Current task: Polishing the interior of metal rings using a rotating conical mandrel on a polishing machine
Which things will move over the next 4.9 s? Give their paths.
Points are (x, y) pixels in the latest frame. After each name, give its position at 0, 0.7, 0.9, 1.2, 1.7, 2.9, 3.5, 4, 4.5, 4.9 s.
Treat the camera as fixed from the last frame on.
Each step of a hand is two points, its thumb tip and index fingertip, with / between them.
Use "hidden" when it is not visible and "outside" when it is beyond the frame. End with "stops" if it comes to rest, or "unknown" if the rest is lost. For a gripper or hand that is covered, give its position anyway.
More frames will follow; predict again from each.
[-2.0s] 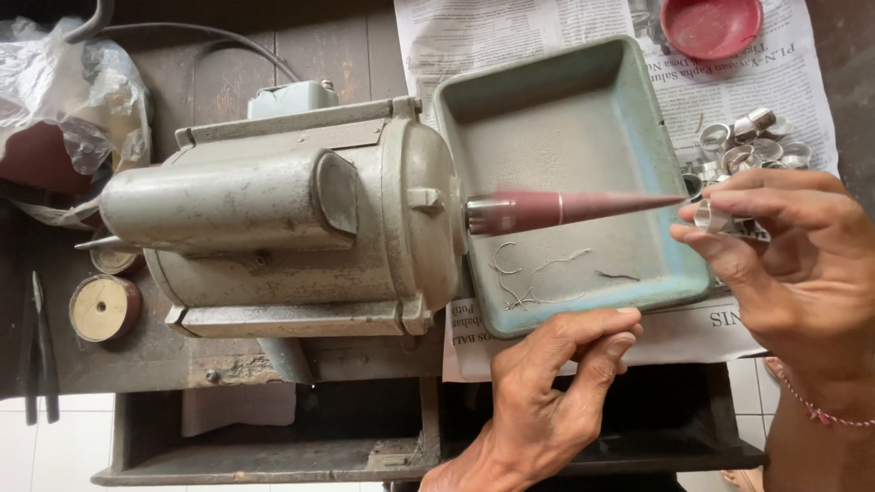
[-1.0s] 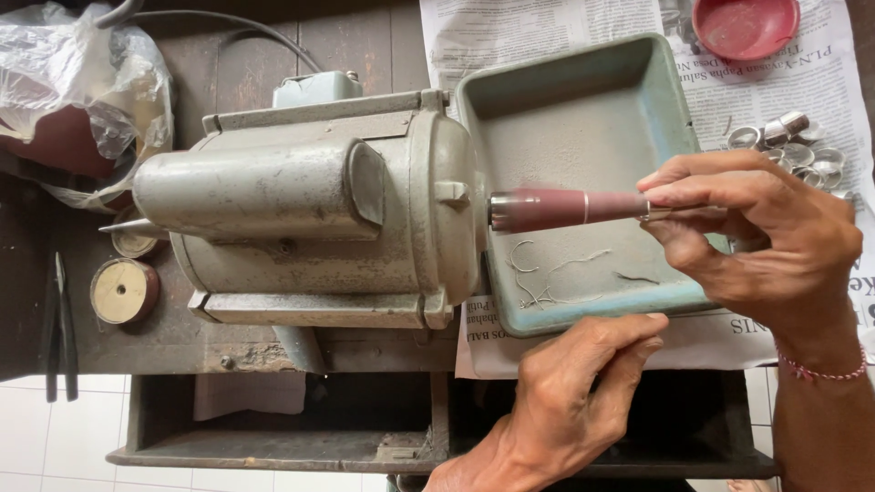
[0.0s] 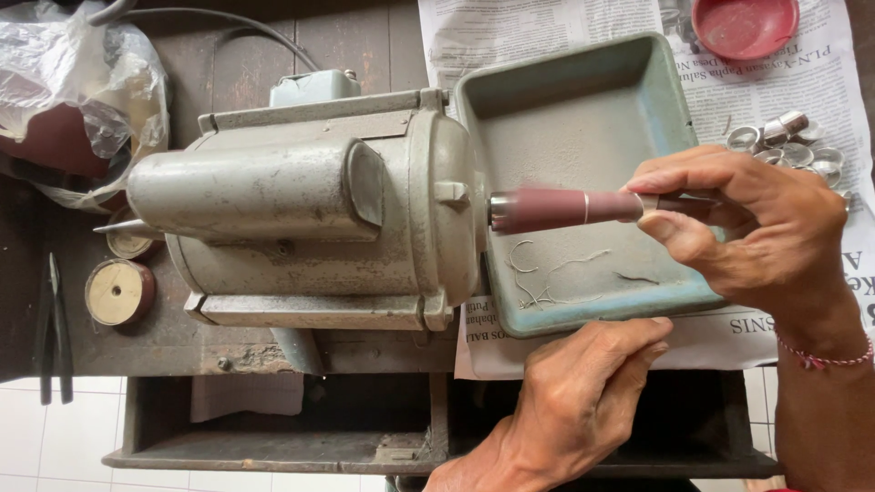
left hand: (652, 343)/(664, 329) (650, 343)/(668, 330) (643, 336)/(664, 320) (645, 338)/(667, 323) (651, 342)/(670, 327) (673, 341)/(672, 339) stops
right hand: (640, 210)/(648, 185) (638, 208)/(654, 194) (640, 208)/(646, 185) (639, 209)/(642, 182) (646, 204)/(636, 192) (647, 210)/(648, 185) (629, 224)/(653, 193) (632, 216)/(645, 182) (633, 211)/(635, 189) (642, 221)/(661, 185)

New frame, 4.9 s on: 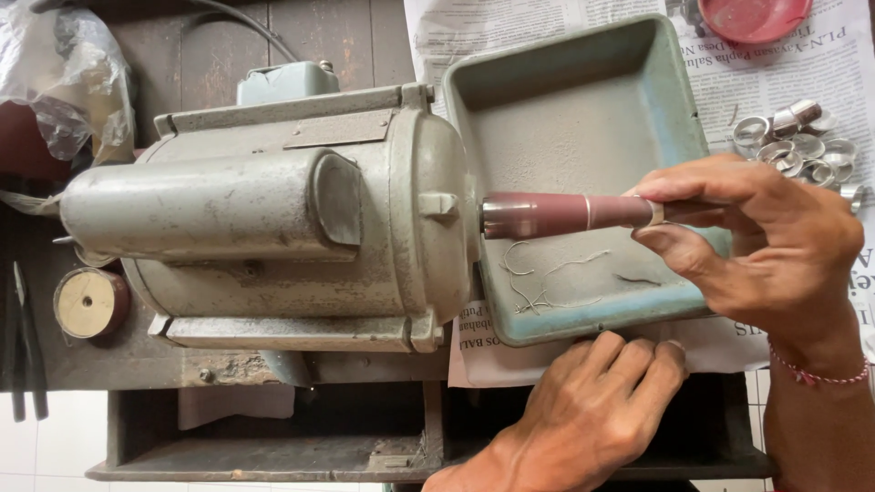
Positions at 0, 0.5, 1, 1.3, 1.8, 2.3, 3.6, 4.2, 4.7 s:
silver metal ring: (655, 212) (648, 206) (648, 209) (654, 207) (646, 211) (651, 207) (646, 206) (709, 209) (711, 221)
left hand: (670, 355)/(667, 350) (668, 358)/(668, 352) (673, 356)/(669, 351) (674, 355)/(670, 350) (669, 354)/(670, 345) (671, 355)/(671, 349) (669, 354)/(668, 351) (679, 374)/(682, 357) (663, 360)/(665, 339)
right hand: (642, 227)/(663, 189) (636, 217)/(650, 188) (640, 216)/(649, 197) (642, 222)/(655, 188) (636, 222)/(658, 189) (646, 220)/(669, 185) (639, 218)/(652, 192) (777, 248)/(762, 260) (745, 204)/(760, 179)

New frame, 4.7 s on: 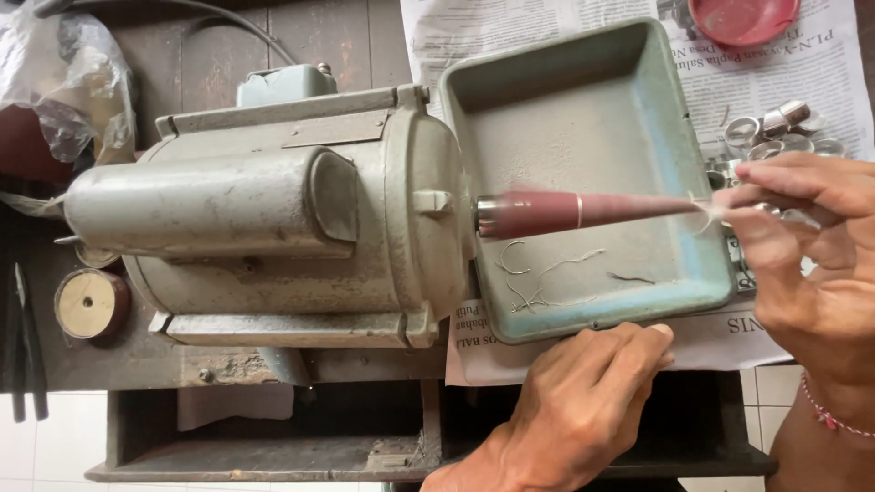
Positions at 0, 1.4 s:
silver metal ring: (707, 216) (743, 212)
right hand: (740, 199)/(754, 174) (721, 226)/(756, 201)

